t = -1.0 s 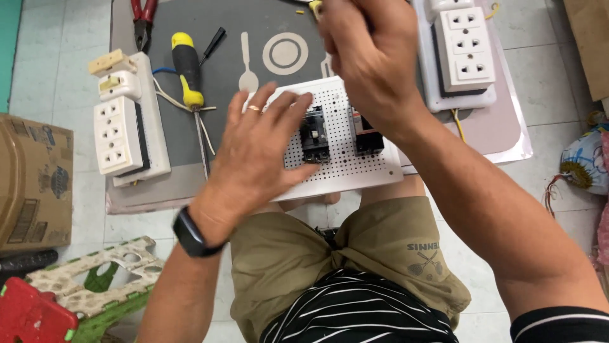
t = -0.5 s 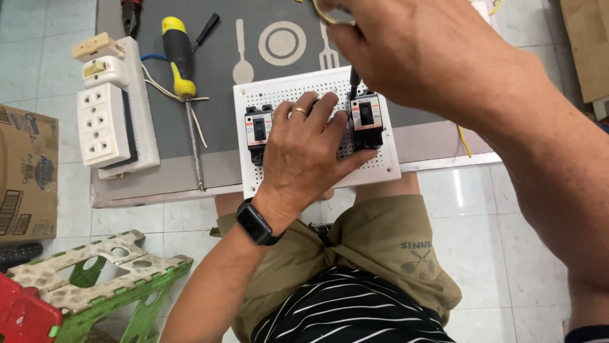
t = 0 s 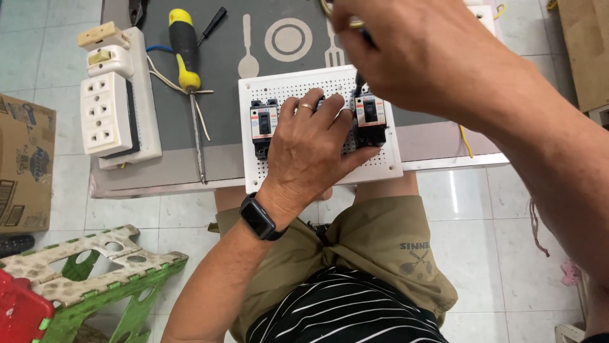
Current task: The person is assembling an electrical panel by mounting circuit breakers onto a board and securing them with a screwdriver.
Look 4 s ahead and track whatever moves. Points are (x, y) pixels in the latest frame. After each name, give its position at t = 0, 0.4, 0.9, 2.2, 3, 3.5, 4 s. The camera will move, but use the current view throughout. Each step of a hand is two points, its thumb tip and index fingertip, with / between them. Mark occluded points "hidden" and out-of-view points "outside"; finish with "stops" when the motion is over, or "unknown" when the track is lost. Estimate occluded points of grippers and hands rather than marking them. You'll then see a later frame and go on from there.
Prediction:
left hand: (381, 145)/(342, 124) (380, 145)/(340, 126) (379, 145)/(340, 130) (381, 139)/(344, 118) (381, 142)/(346, 114) (378, 144)/(341, 121) (381, 142)/(360, 97)
right hand: (353, 28)/(347, 28) (368, 35)/(352, 37) unknown

